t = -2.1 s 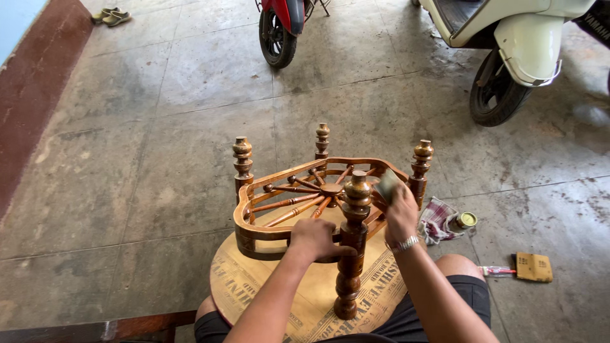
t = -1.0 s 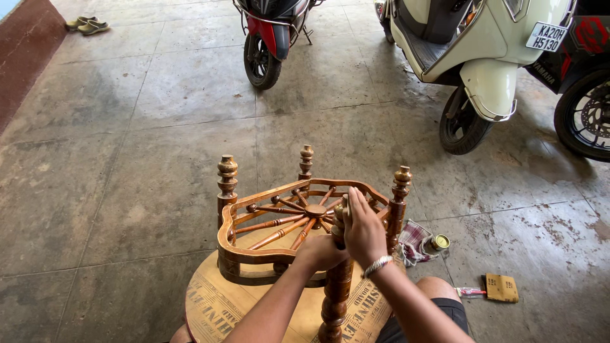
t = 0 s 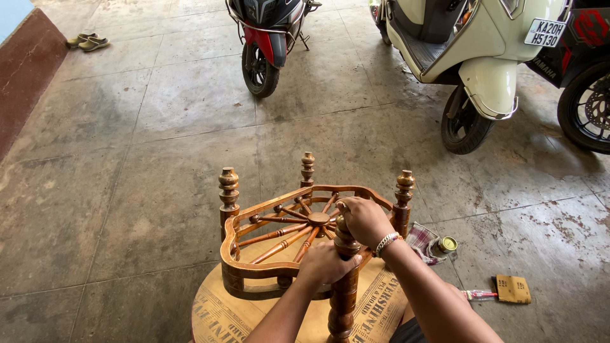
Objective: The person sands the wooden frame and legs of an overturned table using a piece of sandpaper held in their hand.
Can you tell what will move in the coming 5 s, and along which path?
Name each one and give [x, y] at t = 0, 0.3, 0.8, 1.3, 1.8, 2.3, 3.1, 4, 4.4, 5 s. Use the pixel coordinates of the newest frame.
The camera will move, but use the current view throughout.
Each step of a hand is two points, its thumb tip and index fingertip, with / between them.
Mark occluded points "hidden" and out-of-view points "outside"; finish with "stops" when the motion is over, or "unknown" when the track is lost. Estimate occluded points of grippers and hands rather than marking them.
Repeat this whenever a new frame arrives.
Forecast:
right hand: [345, 207]/[343, 203] [352, 216]/[350, 200] [351, 214]/[348, 200] [353, 219]/[348, 204] [354, 220]/[349, 205] [354, 221]/[349, 205] [350, 209]/[347, 200] [347, 206]/[345, 201] [351, 208]/[348, 201] [352, 210]/[349, 199]

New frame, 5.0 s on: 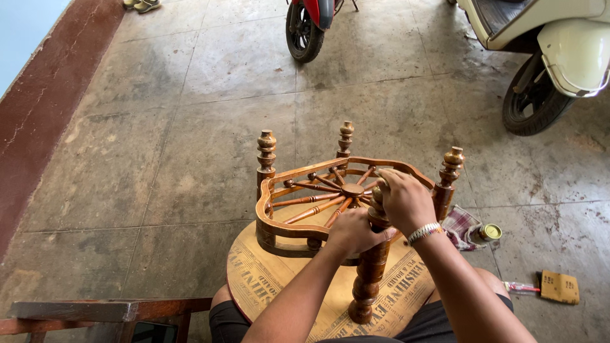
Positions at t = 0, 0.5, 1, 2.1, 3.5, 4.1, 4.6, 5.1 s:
small piece of sandpaper: [381, 181] [388, 185] [390, 186] [412, 195] [369, 184] [362, 193] [370, 192] [379, 190]
round wooden table with turned legs: [344, 227] [357, 222] [363, 219] [342, 232] [328, 229] [330, 225] [336, 223] [342, 224]
right hand: [383, 182]/[381, 170] [391, 190]/[388, 172] [391, 190]/[390, 174] [430, 192]/[417, 183] [368, 181]/[372, 180] [364, 188]/[367, 185] [418, 219]/[418, 200] [361, 192]/[394, 194]

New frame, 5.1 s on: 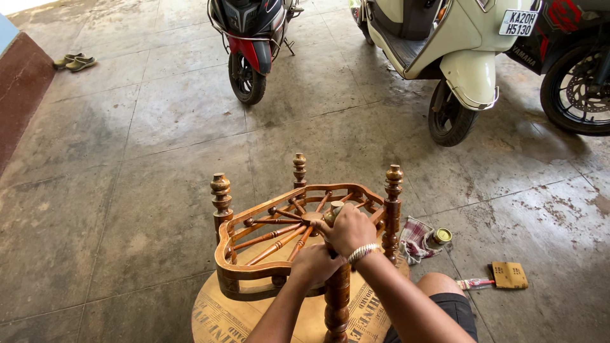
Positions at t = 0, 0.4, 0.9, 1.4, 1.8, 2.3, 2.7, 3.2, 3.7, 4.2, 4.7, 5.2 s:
small piece of sandpaper: [331, 216] [333, 219] [332, 218] [332, 219] [333, 218] [336, 218] [334, 218] [336, 220] [335, 221] [368, 241] [349, 218] [347, 215]
round wooden table with turned legs: [304, 254] [306, 254] [304, 253] [303, 255] [306, 255] [308, 255] [306, 252] [308, 252] [310, 255] [313, 255] [323, 256] [323, 255]
left hand: [344, 255]/[332, 262] [344, 253]/[336, 255] [342, 253]/[335, 257] [345, 254]/[332, 263] [348, 254]/[334, 262] [351, 255]/[334, 262] [348, 256]/[334, 260] [346, 259]/[335, 261] [347, 256]/[337, 259] [352, 263]/[331, 227] [346, 219]/[339, 205] [340, 208]/[342, 203]
right hand: [315, 221]/[345, 218] [310, 238]/[347, 208] [310, 243]/[342, 208] [312, 244]/[339, 209] [316, 224]/[340, 219] [318, 226]/[341, 221] [317, 227]/[339, 214] [324, 228]/[344, 210] [326, 231]/[342, 214] [370, 241]/[368, 233] [346, 217]/[354, 217] [344, 208]/[352, 216]

